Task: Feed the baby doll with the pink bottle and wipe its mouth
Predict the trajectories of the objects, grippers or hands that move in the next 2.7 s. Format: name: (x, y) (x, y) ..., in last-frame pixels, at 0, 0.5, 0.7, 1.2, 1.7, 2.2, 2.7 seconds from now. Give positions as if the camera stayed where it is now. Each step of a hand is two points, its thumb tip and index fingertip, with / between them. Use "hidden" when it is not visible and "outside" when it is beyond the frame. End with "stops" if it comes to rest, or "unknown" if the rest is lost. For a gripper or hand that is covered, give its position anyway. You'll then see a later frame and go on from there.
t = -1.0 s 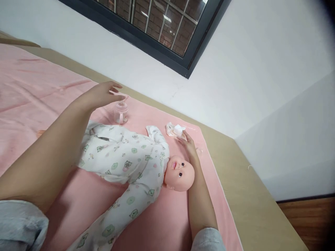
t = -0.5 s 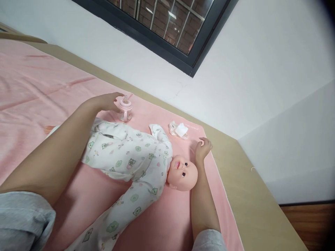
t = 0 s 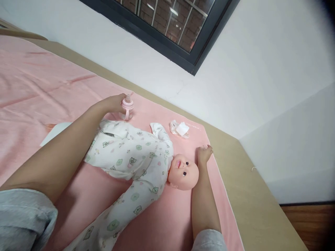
pink baby bottle: (127, 109) (129, 101) (139, 99) (167, 117) (174, 126) (179, 130) (188, 129)
clear bottle cap: (205, 149) (206, 149) (206, 147) (211, 125) (203, 127) hidden (211, 124)
left hand: (129, 113)/(128, 104) (132, 104)/(131, 91) (141, 104)/(144, 90) (165, 125)/(172, 107) (173, 134)/(180, 116) (178, 138)/(184, 116) (181, 139)/(183, 116)
right hand: (201, 148)/(207, 145) (200, 150)/(209, 146) (201, 147)/(209, 144) (202, 126)/(211, 117) (182, 132)/(195, 114) (176, 137)/(208, 109) (189, 132)/(221, 111)

